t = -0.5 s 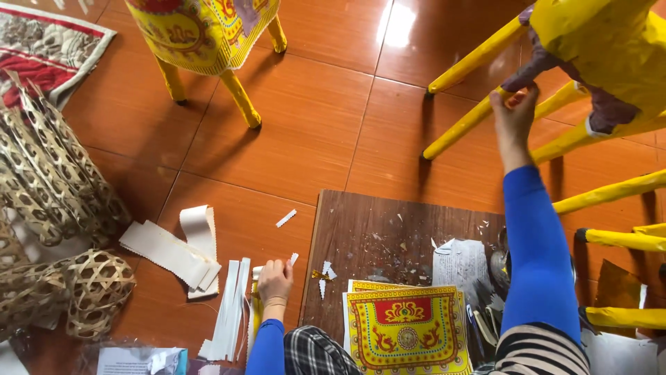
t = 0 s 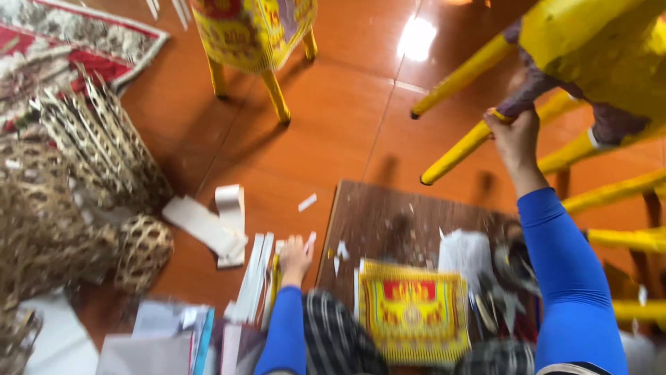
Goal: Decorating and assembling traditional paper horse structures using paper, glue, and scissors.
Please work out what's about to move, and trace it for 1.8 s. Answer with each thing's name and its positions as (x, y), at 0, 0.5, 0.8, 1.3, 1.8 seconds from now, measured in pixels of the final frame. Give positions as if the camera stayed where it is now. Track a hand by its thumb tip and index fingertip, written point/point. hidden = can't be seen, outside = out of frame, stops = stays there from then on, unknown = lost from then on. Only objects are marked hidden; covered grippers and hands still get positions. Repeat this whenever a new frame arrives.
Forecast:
yellow paper horse: (598, 63) (517, 204) (515, 233) (477, 214) (442, 203)
left hand: (312, 241)/(302, 244) (365, 301)/(358, 288) (380, 313)/(366, 291) (386, 318)/(377, 294) (384, 315)/(380, 300)
right hand: (485, 115)/(498, 109) (419, 251)/(431, 245) (405, 283)/(419, 276) (437, 324)/(438, 311) (473, 295)/(491, 276)

